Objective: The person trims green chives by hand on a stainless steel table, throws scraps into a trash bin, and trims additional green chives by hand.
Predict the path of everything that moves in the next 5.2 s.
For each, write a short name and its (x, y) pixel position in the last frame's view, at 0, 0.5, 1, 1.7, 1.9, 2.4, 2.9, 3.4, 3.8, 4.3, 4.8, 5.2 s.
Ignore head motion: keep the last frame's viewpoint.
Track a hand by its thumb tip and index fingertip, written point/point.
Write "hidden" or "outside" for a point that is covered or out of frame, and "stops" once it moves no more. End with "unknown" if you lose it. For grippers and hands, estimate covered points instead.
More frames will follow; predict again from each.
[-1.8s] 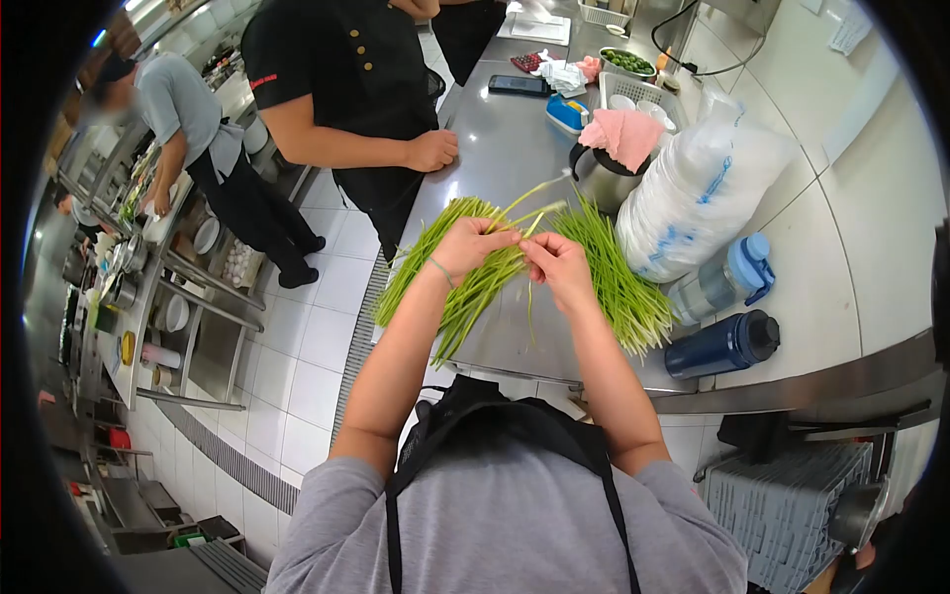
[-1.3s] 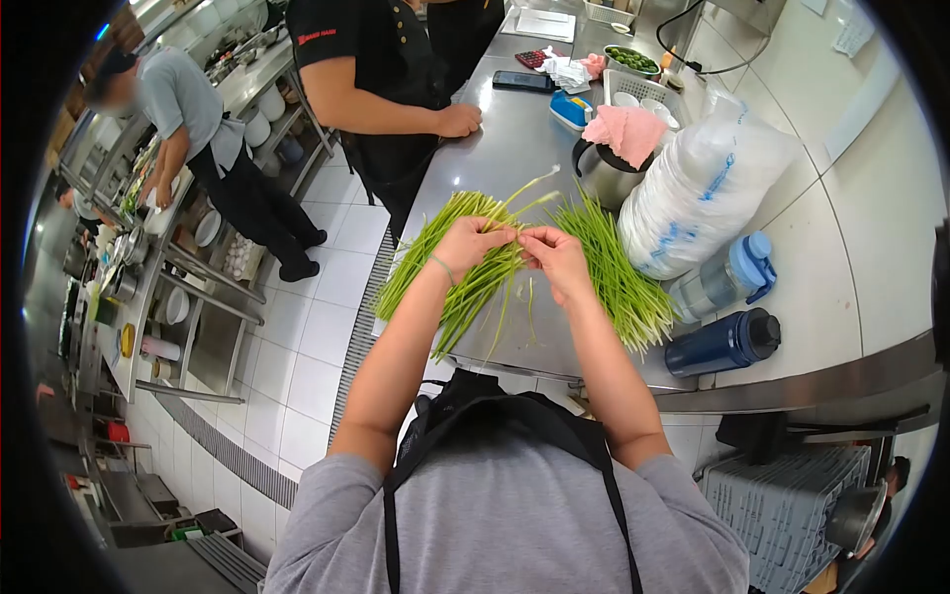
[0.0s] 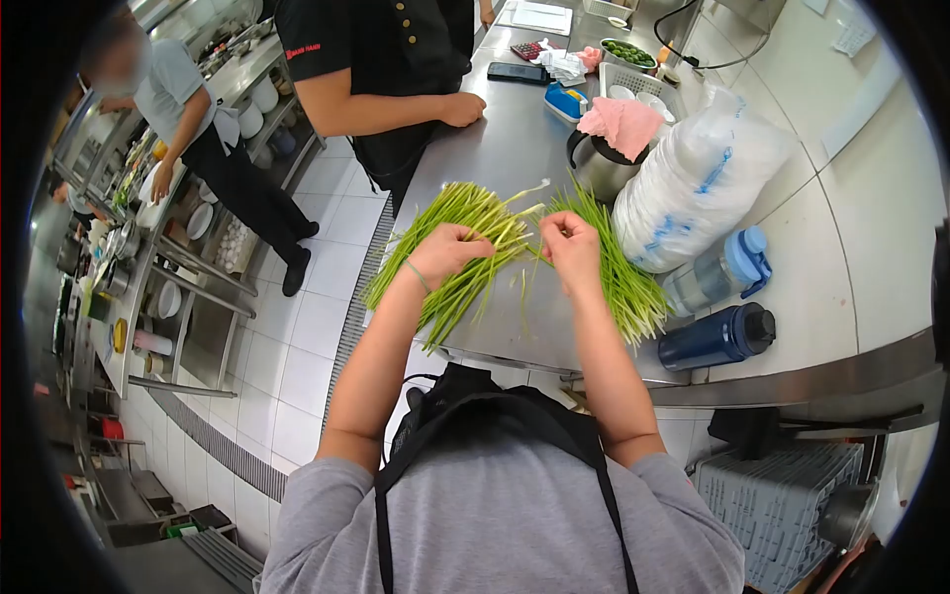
bunch of green chive scraps: (466, 242) (460, 254) (463, 262) (499, 284) (462, 269) (422, 254) (480, 248) (478, 246) (481, 243) (471, 239) (493, 252) (472, 258)
green chive stalk: (487, 245) (494, 261) (597, 244) hidden hidden hidden hidden hidden hidden hidden hidden hidden
green chive stalk: hidden hidden hidden hidden hidden (467, 296) (487, 276) (486, 264) (495, 267) (504, 285) (509, 269) (489, 277)
left hand: (493, 244)/(484, 247) (493, 257)/(485, 260) (484, 264)/(472, 264) (518, 290)/(502, 286) (484, 264)/(481, 275) (437, 244)/(441, 240) (508, 254)/(504, 253) (504, 254)/(498, 255) (511, 253)/(503, 249) (499, 248)/(493, 246) (520, 270)/(513, 267) (499, 272)/(491, 270)
right hand: (543, 220)/(540, 224) (507, 239)/(508, 240) (653, 260)/(655, 260) (581, 300)/(584, 295) (560, 290)/(561, 285) (517, 254)/(511, 250) (543, 246)/(547, 236) (531, 253)/(531, 253) (522, 250)/(518, 249) (536, 252)/(532, 256) (531, 253)/(528, 255) (529, 264)/(530, 267)

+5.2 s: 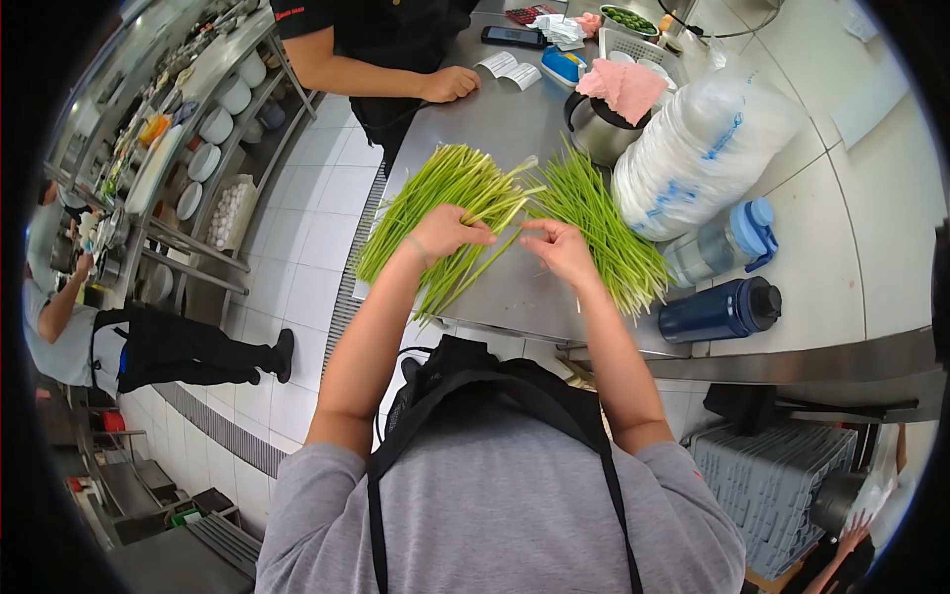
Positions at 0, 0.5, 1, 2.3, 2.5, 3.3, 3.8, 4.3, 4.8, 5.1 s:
bunch of green chive scraps: (465, 223) (475, 219) (485, 218) (410, 199) (427, 214) (475, 230) (470, 235) (413, 223) (419, 212) (427, 191)
green chive stalk: (482, 242) (495, 242) (507, 242) (546, 211) (596, 224) hidden hidden hidden hidden hidden
left hand: (493, 237)/(485, 235) (496, 222)/(489, 215) (509, 236)/(500, 235) (441, 197)/(440, 200) (448, 210)/(446, 211) (505, 240)/(495, 243) (501, 244)/(498, 254) (424, 211)/(422, 226) (444, 202)/(450, 213) (459, 184)/(457, 201)
right hand: (525, 228)/(526, 233) (530, 233)/(532, 249) (545, 203)/(540, 204) (635, 227)/(634, 223) (651, 248)/(655, 247) (625, 254)/(629, 248) (548, 239)/(544, 226) (519, 218)/(515, 211) (494, 210)/(494, 205) (520, 185)/(519, 175)

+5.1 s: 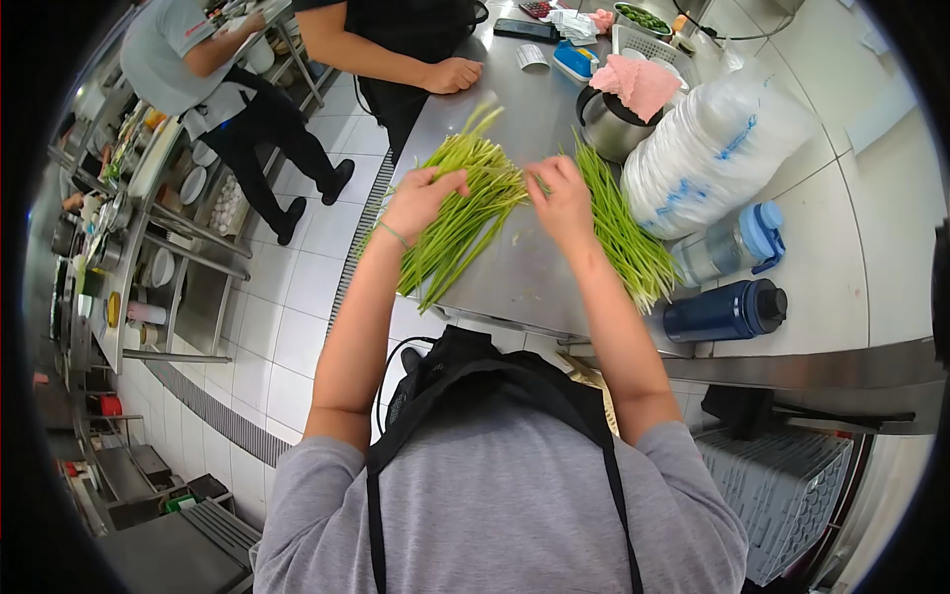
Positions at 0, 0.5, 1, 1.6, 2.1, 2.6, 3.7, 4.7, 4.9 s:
bunch of green chive scraps: (438, 178) (430, 198) (483, 203) (458, 205) (383, 155) (475, 226) (467, 199) (473, 190) (485, 189)
green chive stalk: hidden hidden (499, 217) (492, 218) (592, 227) hidden hidden hidden hidden
left hand: (470, 172)/(468, 189) (458, 185)/(456, 195) (514, 216)/(502, 215) (492, 215)/(485, 218) (415, 155)/(419, 164) (489, 233)/(477, 226) (497, 201)/(490, 205) (505, 190)/(498, 195) (515, 187)/(508, 193)
right hand: (531, 176)/(531, 166) (511, 207)/(510, 203) (548, 197)/(552, 194) (601, 194)/(603, 185) (651, 239)/(654, 234) (574, 237)/(581, 232) (517, 206)/(519, 212) stops

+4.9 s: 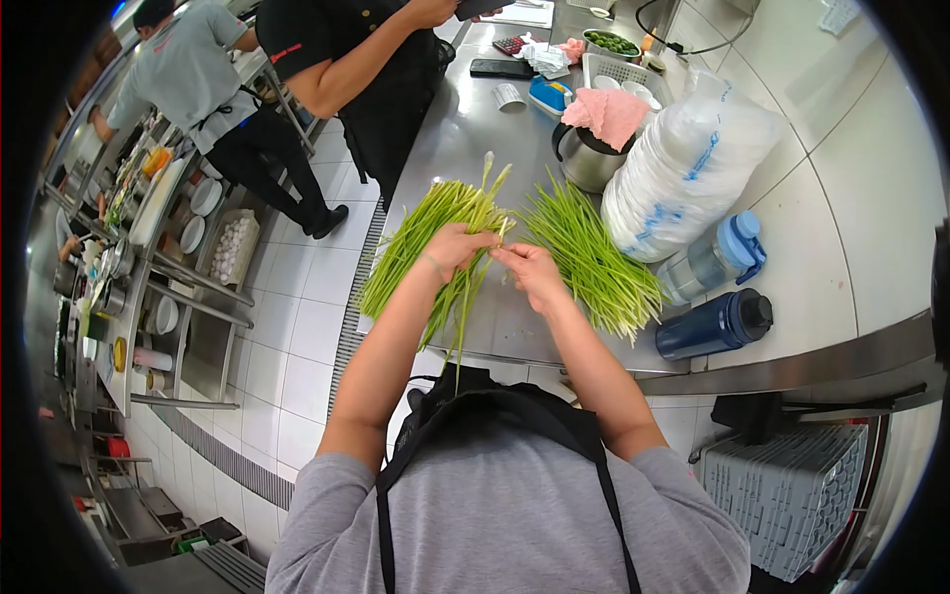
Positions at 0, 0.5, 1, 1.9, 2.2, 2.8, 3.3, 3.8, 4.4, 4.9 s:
bunch of green chive scraps: (469, 235) (464, 238) (472, 241) (373, 222) (373, 226) (387, 235) (556, 239) (565, 240) (498, 226) (500, 218)
green chive stalk: (478, 273) (488, 266) (493, 264) (582, 262) (579, 265) hidden hidden hidden hidden hidden
left hand: (497, 231)/(491, 237) (497, 238)/(492, 243) (506, 242)/(505, 245) (399, 224)/(400, 238) (395, 216)/(398, 235) (409, 224)/(408, 245) (584, 248)/(576, 247) (589, 249)/(584, 251) (510, 214)/(510, 219) (528, 212)/(527, 223)
right hand: (498, 246)/(498, 253) (513, 234)/(510, 237) (528, 222)/(525, 223) (646, 268)/(650, 272) (640, 267)/(642, 268) (592, 258)/(594, 258) (594, 256)/(598, 253) (597, 256)/(599, 254) (587, 261)/(589, 259) (578, 245)/(580, 235)

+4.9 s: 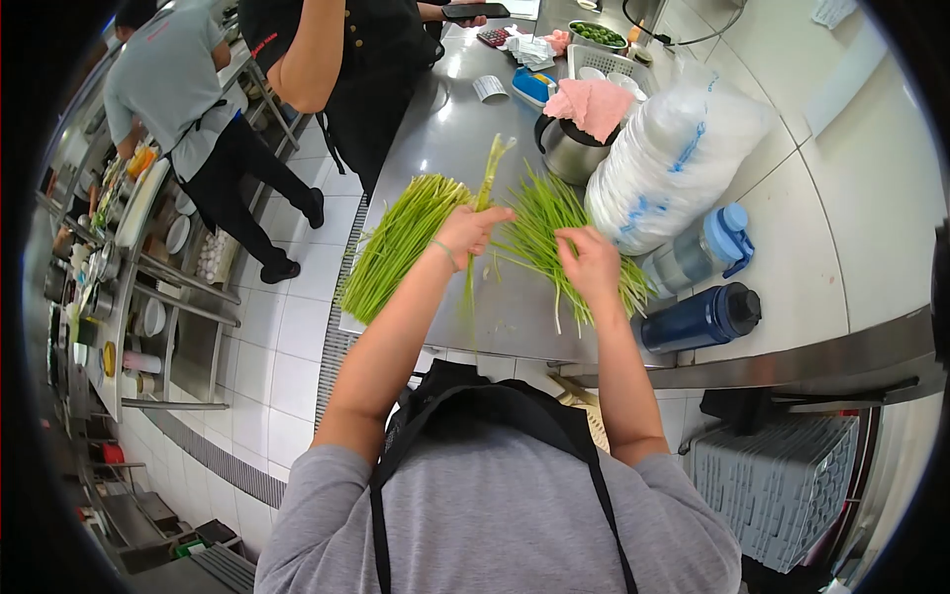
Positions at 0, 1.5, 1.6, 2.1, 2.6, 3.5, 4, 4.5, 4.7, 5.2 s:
bunch of green chive scraps: (479, 212) (422, 184) (395, 207) (343, 287) (252, 540) hidden hidden hidden hidden hidden
left hand: (508, 206)/(507, 217) (435, 176)/(440, 186) (406, 193)/(413, 202) (329, 260)/(346, 252) (253, 537)/(260, 535) outside (257, 439)/(245, 419) (409, 281)/(405, 266) (427, 272)/(418, 260) (418, 266)/(414, 265)
right hand: (560, 238)/(562, 228) (551, 227)/(556, 221) (523, 228)/(524, 224) (330, 265)/(325, 237) (343, 388)/(354, 398) (344, 452)/(337, 439) (423, 408)/(424, 398) (474, 283)/(476, 277) (466, 288)/(466, 283) (466, 281)/(466, 278)

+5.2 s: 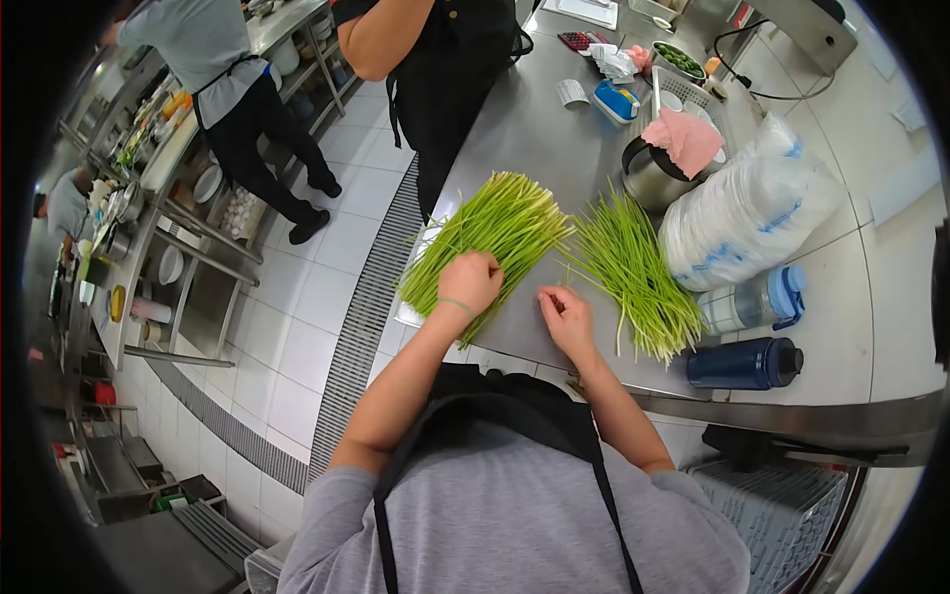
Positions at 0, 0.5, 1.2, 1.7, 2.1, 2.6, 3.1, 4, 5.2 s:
small bunch of green chives: hidden (475, 284) (493, 265) (441, 249) (496, 255) (500, 244) (497, 249) (452, 236) (500, 218)
green chive stalk: hidden hidden hidden hidden hidden hidden hidden (506, 258) (517, 239)
left hand: (496, 268)/(491, 266) (487, 278)/(483, 273) (503, 269)/(498, 265) (456, 243)/(460, 238) (519, 251)/(509, 246) (516, 254)/(513, 256) (516, 257)/(511, 259) (459, 225)/(463, 224) (534, 213)/(531, 217)
right hand: (544, 292)/(543, 289) (541, 237)/(531, 236) (554, 236)/(552, 241) (545, 282)/(542, 272) (546, 270)/(549, 263) (547, 224)/(542, 229) (537, 233)/(538, 236) (536, 225)/(541, 222) (561, 202)/(557, 203)

